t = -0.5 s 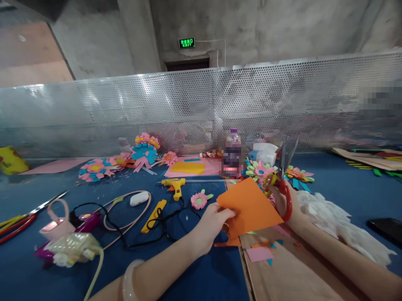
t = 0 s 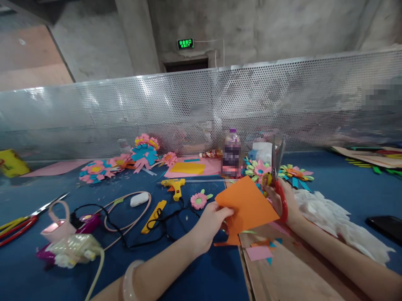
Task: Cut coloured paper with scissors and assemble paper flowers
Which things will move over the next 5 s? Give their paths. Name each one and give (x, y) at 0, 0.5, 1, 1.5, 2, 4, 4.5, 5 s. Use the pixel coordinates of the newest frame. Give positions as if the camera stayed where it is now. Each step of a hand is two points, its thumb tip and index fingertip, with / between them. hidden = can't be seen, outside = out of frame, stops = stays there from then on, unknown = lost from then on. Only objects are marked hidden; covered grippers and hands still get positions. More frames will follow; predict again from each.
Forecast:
orange paper sheet: (246, 207) (240, 199) (205, 168) (203, 170) (199, 166) (211, 174) stops
scissors with red and yellow handles: (276, 184) (272, 189) (267, 194) (265, 210) (265, 209) (268, 209) stops
left hand: (236, 212)/(240, 208) (230, 197)/(233, 197) (205, 175)/(204, 184) (203, 175)/(201, 183) (197, 173)/(194, 178) (208, 181)/(205, 189) (208, 180)/(206, 184) (207, 180)/(205, 185)

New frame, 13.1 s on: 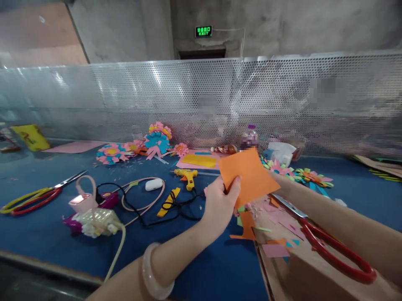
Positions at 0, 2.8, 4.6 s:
orange paper sheet: (247, 176) (250, 181) (222, 152)
scissors with red and yellow handles: (312, 229) (326, 223) (340, 185)
left hand: (240, 178)/(241, 183) (248, 182)/(247, 184) (221, 156)/(218, 158)
right hand: (222, 178)/(221, 172) (321, 228)/(330, 228) (274, 191)/(274, 193)

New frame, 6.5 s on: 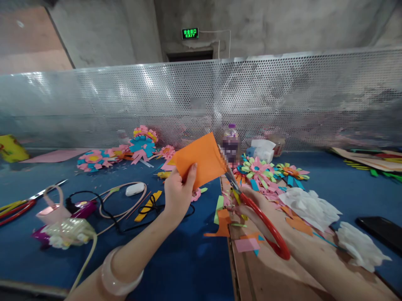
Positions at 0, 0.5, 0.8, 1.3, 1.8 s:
left hand: (195, 166)/(194, 168) (195, 166)/(194, 167) (195, 166)/(194, 168) (195, 167)/(197, 173) (196, 167)/(198, 177)

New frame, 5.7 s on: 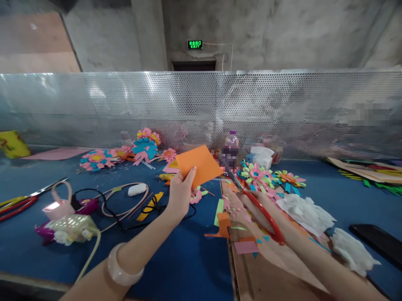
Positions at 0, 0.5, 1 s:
orange paper sheet: (199, 166) (181, 156) (196, 167)
scissors with red and yellow handles: (249, 196) (263, 219) (261, 219)
left hand: (197, 169)/(196, 173) (182, 162)/(179, 166) (195, 169)/(195, 174)
right hand: (243, 194)/(245, 203) (261, 213)/(275, 216) (253, 205)/(261, 208)

